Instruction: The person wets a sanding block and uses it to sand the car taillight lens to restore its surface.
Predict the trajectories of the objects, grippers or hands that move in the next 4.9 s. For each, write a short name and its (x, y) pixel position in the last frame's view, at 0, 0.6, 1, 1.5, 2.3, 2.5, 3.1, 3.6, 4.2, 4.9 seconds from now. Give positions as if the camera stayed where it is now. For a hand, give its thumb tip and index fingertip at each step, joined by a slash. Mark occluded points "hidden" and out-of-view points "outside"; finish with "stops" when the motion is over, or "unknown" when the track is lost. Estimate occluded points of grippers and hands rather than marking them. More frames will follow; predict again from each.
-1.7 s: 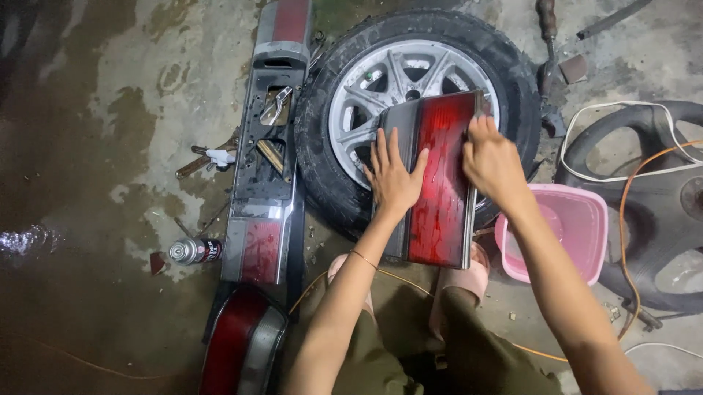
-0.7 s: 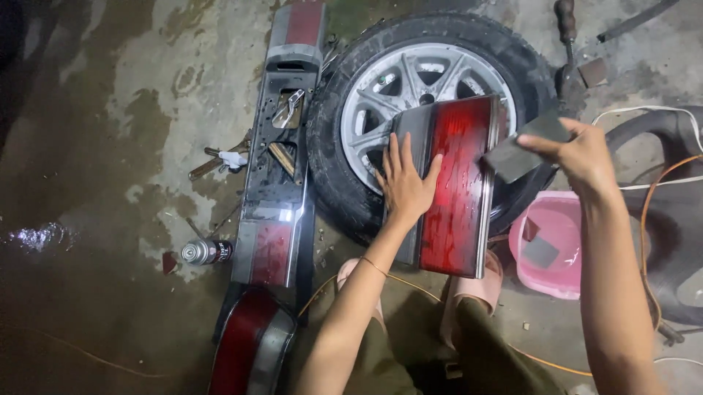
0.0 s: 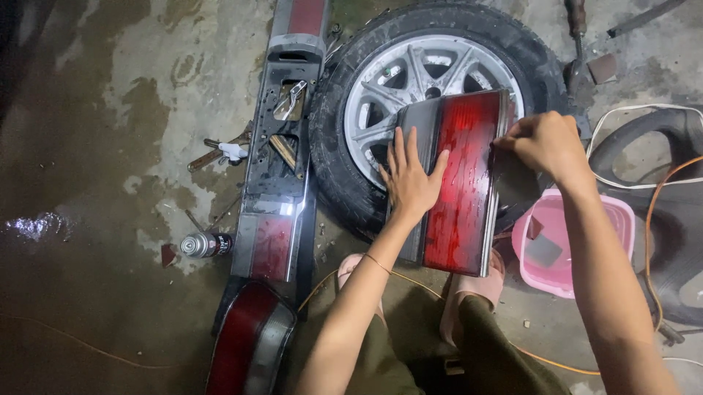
dark grey sandpaper sheet: (514, 173) (513, 173) (522, 163) (529, 175) (512, 177) (511, 172) (509, 185) (507, 183) (500, 209) (499, 195)
right hand: (506, 143)/(512, 144) (509, 141)/(515, 145) (523, 132)/(521, 129) (507, 146)/(511, 140) (499, 154)/(516, 147) (500, 150)/(517, 143) (499, 161)/(512, 156) (502, 157)/(515, 152) (498, 181)/(511, 177) (495, 168)/(511, 167)

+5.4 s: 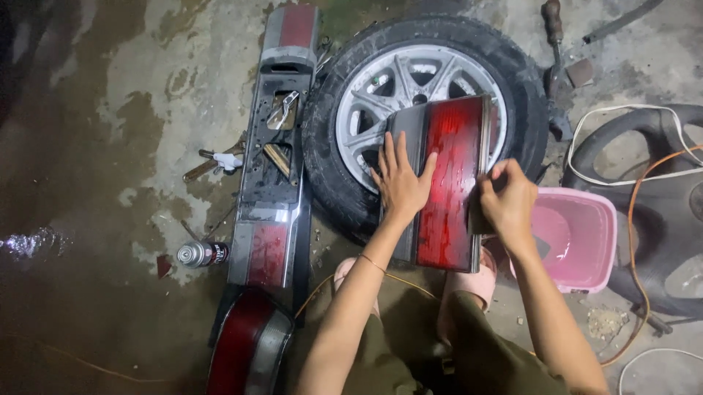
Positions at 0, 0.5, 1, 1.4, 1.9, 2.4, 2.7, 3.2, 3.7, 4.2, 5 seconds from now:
dark grey sandpaper sheet: (484, 205) (486, 123) (483, 125) (505, 211) (547, 233) (532, 239) (538, 196) (491, 171) (495, 155) (483, 135) (499, 119)
right hand: (481, 179)/(495, 179) (487, 101)/(497, 95) (489, 96)/(495, 95) (487, 189)/(500, 183) (559, 223)/(567, 216) (540, 233)/(536, 226) (525, 178)/(532, 173) (473, 149)/(488, 146) (474, 136)/(492, 132) (477, 110)/(490, 110) (496, 115)/(502, 115)

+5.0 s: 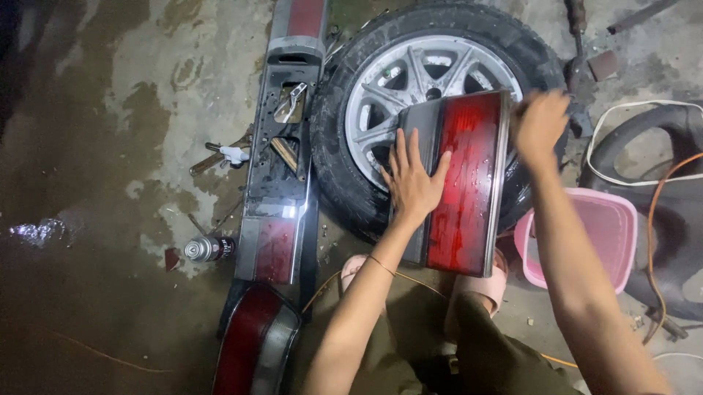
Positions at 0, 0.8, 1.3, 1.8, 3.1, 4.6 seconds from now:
dark grey sandpaper sheet: (521, 115) (505, 198) (511, 167) (511, 173) (498, 198) (494, 177)
right hand: (518, 111)/(524, 111) (482, 217)/(481, 200) (490, 188)/(501, 173) (489, 188)/(498, 158) (490, 174)/(518, 168) (499, 144)/(526, 140)

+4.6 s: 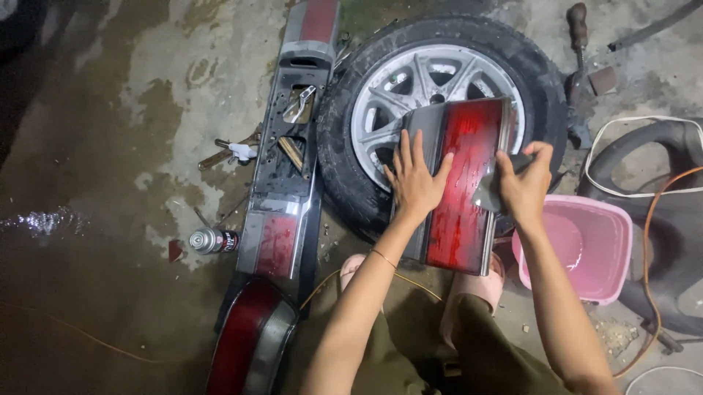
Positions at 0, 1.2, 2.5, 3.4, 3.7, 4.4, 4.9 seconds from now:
dark grey sandpaper sheet: (495, 184) (501, 147) (497, 282) (497, 269) (487, 235) (492, 283) (491, 283)
right hand: (501, 152)/(527, 149) (502, 118)/(527, 111) (480, 260)/(501, 252) (481, 241)/(506, 235) (484, 210)/(509, 206) (479, 258)/(504, 254) (480, 256)/(504, 252)

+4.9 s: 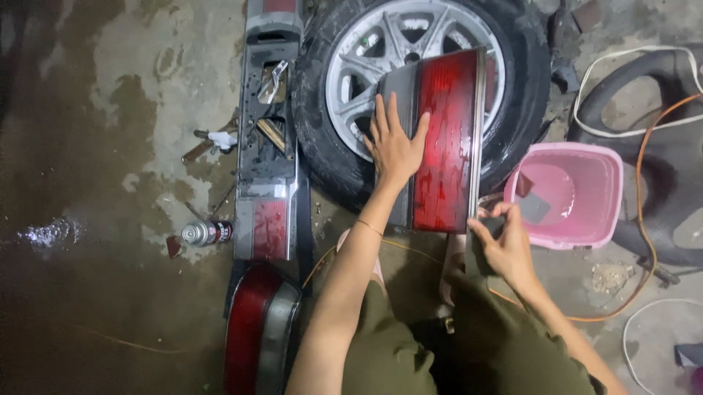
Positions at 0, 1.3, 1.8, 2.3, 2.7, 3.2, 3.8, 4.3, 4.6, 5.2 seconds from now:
dark grey sandpaper sheet: (481, 247) (479, 203) (479, 210) (480, 138) (485, 102) (471, 66) (477, 130) (472, 160) (472, 153) (466, 179)
right hand: (468, 221)/(492, 215) (465, 176)/(488, 170) (470, 184)/(493, 177) (467, 111)/(491, 103) (473, 77)/(497, 68) (490, 47)/(501, 33) (479, 101)/(503, 89) (469, 129)/(496, 121) (472, 118)/(500, 111) (467, 144)/(494, 141)

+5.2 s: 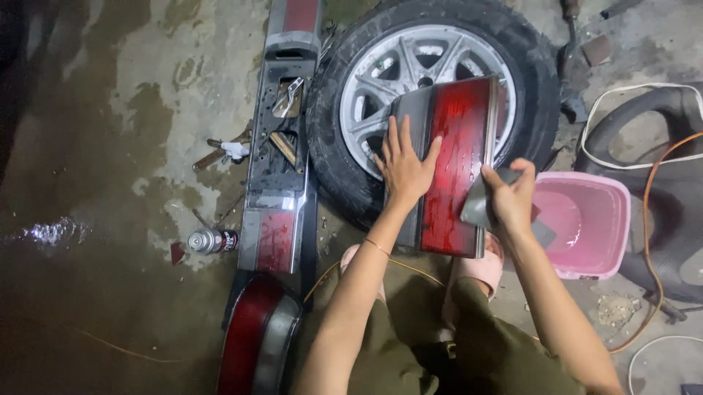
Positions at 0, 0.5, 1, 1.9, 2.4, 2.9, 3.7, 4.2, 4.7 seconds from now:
dark grey sandpaper sheet: (482, 201) (484, 247) (488, 272) (484, 272) (487, 183) (485, 98) (566, 230) (572, 202) (502, 137)
right hand: (485, 166)/(512, 165) (478, 212)/(502, 208) (481, 238)/(506, 233) (478, 241)/(503, 237) (478, 153)/(511, 144) (490, 73)/(514, 66) (566, 225)/(573, 216) (574, 195)/(582, 190) (492, 115)/(507, 118)

